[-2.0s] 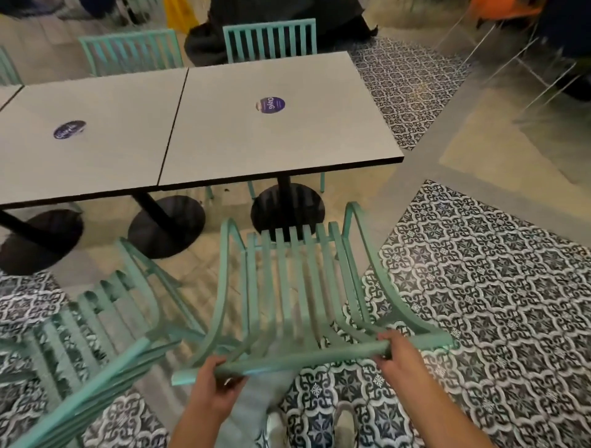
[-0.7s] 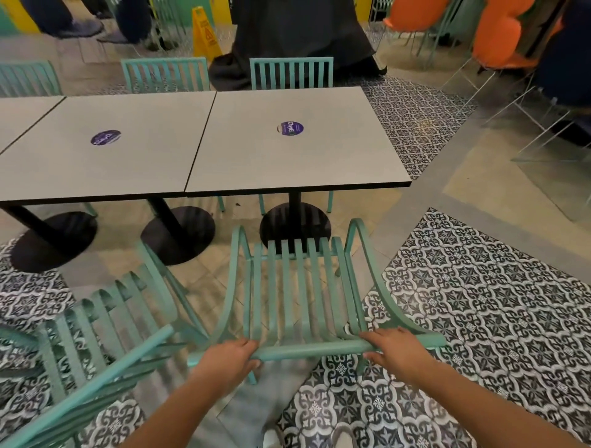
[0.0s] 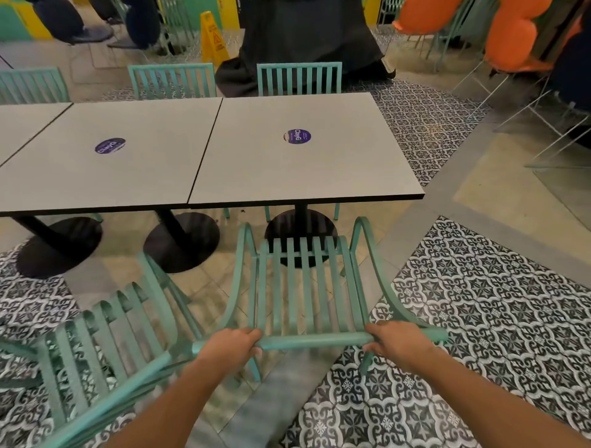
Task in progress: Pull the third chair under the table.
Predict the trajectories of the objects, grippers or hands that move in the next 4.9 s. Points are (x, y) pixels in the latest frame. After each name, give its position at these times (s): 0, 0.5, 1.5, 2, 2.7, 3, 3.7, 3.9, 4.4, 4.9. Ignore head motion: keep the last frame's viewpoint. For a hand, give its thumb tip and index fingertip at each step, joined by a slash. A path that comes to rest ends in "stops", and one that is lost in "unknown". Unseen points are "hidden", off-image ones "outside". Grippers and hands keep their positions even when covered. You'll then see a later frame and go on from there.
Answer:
mint green slatted armchair: (305, 297) (306, 284) (303, 266) (300, 266) (305, 265) (307, 263) (315, 259) stops
mint green slatted armchair: (102, 356) (102, 356) (102, 356) (102, 356) (102, 356) (102, 356) (102, 356) (102, 356) (95, 383) (93, 376)
left hand: (261, 344)/(257, 335) (265, 312)/(262, 306) (262, 276)/(259, 273) (209, 269)/(202, 285) (227, 274)/(227, 281) (229, 271)/(227, 279) (121, 308)/(126, 314) (9, 390)/(23, 392) outside outside
right hand: (361, 342)/(365, 335) (357, 311)/(364, 307) (345, 275)/(351, 272) (389, 249)/(415, 256) (386, 264)/(387, 269) (390, 258)/(392, 263) (267, 306)/(261, 309) (187, 330)/(187, 335) (134, 373)/(143, 370) (137, 362)/(162, 353)

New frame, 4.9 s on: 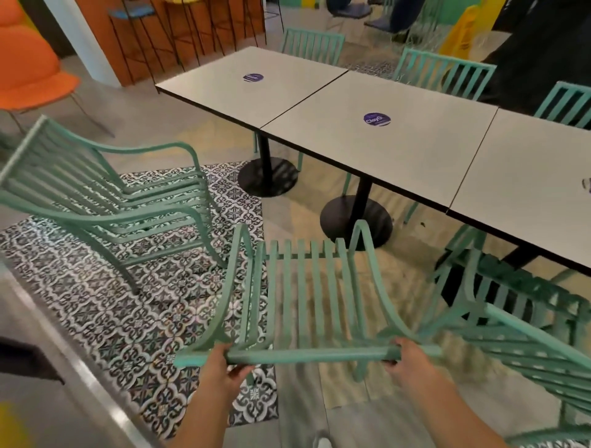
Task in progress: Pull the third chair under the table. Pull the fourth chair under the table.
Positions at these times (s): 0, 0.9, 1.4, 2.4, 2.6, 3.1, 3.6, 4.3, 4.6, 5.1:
mint green slatted armchair: (303, 305) (281, 271) (294, 240) (300, 201) (302, 201) (304, 201) (241, 185) stops
left hand: (239, 348)/(241, 344) (196, 270)/(196, 272) (218, 223)/(217, 226) (242, 174)/(241, 178) (247, 176)/(245, 180) (250, 179)/(250, 185) (216, 165)/(216, 180) (98, 179)/(98, 179) outside/(5, 172) outside
right hand: (389, 339)/(400, 342) (331, 310)/(344, 317) (333, 263)/(340, 271) (324, 220)/(329, 229) (327, 222)/(327, 226) (332, 224)/(337, 234) (294, 192)/(296, 209) (136, 178)/(151, 171) (54, 168)/(71, 159) outside/(8, 147)

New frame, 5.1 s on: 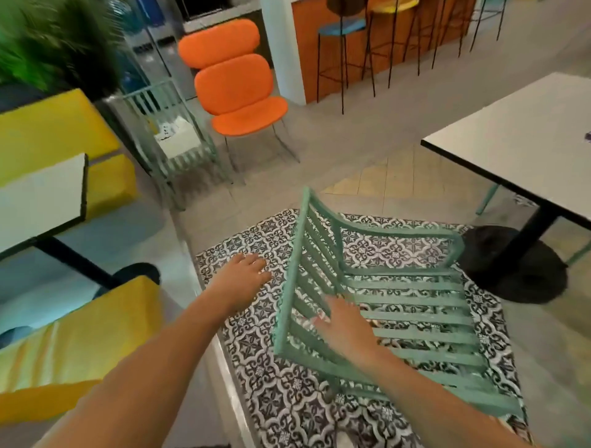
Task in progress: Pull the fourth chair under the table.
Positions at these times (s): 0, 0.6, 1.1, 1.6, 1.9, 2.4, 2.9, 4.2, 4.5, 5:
mint green slatted armchair: (365, 300) (376, 313) (384, 315) (386, 319) (389, 322) (403, 322) (420, 304) (462, 266) stops
left hand: (252, 280)/(273, 266) (290, 223)/(312, 219) (293, 229)/(313, 226) (296, 230)/(305, 232) (296, 235)/(301, 235) (309, 253)/(318, 252) (346, 254)/(352, 251) (411, 196)/(406, 189) (393, 185)/(385, 192) (404, 193)/(402, 197)
right hand: (309, 316)/(320, 291) (288, 251)/(308, 240) (281, 261)/(308, 257) (286, 273)/(302, 273) (290, 287)/(305, 286) (321, 315)/(333, 312) (375, 309)/(385, 308) (507, 256)/(549, 269) (510, 289)/(510, 312) (520, 272)/(535, 288)

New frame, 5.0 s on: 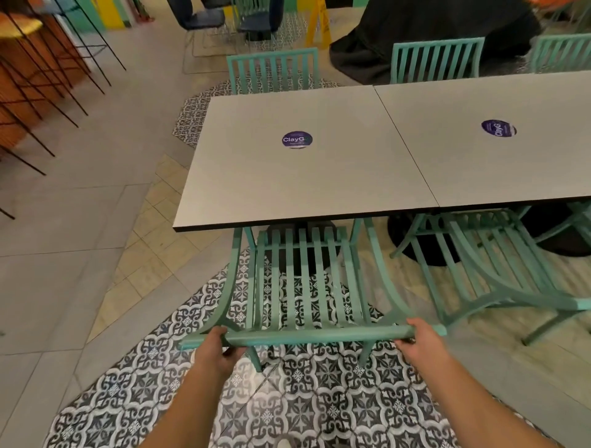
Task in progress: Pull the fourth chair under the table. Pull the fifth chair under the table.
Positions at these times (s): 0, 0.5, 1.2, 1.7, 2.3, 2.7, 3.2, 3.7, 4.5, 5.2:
mint green slatted armchair: (303, 291) (306, 282) (305, 279) (306, 276) (308, 275) (308, 276) (307, 275) (306, 272) (312, 269) (312, 269)
left hand: (232, 327)/(233, 332) (244, 308)/(245, 312) (239, 301)/(237, 306) (244, 299)/(241, 304) (245, 300)/(243, 306) (247, 300)/(244, 306) (245, 300)/(246, 305) (233, 303)/(239, 309) (274, 297)/(287, 317) outside/(574, 334)
right hand: (396, 316)/(407, 313) (407, 295)/(408, 292) (395, 288)/(400, 289) (400, 284)/(405, 288) (404, 284)/(410, 288) (405, 284)/(410, 287) (407, 286)/(409, 288) (416, 293)/(414, 292) (450, 311)/(443, 317) outside

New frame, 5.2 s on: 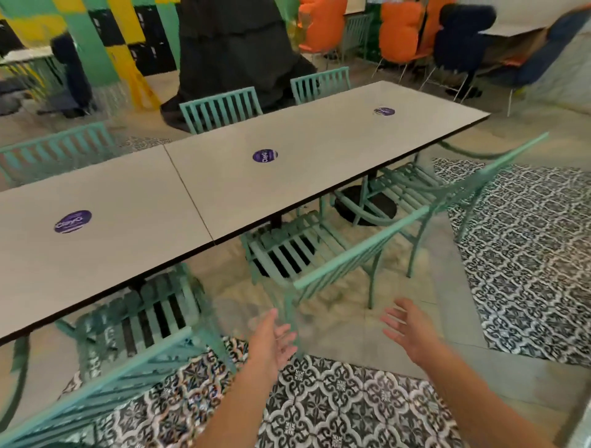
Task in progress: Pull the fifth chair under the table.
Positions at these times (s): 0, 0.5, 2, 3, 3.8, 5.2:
left hand: (277, 311)/(278, 317) (329, 261)/(328, 271) (324, 263)/(325, 265) (333, 252)/(328, 257) (330, 249)/(325, 256) (321, 242)/(317, 251)
right hand: (399, 298)/(392, 300) (420, 237)/(415, 243) (406, 215)/(405, 220) (412, 205)/(414, 212) (408, 202)/(411, 209) (399, 197)/(401, 205)

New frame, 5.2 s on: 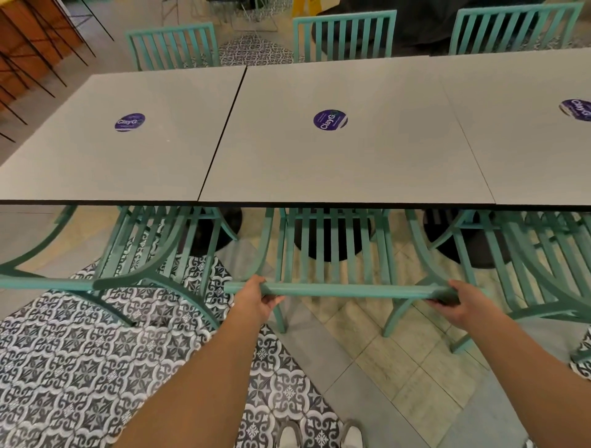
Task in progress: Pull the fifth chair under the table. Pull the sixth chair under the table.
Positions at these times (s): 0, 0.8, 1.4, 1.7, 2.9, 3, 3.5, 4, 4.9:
mint green slatted armchair: (545, 268) (545, 268) (545, 268) (545, 268) outside outside outside outside outside
left hand: (269, 278)/(267, 282) (257, 277)/(263, 287) (435, 297)/(434, 312) (587, 323)/(580, 340) outside outside outside outside outside
right hand: (445, 279)/(447, 288) (469, 285)/(462, 296) (551, 337)/(533, 336) outside outside outside outside outside outside

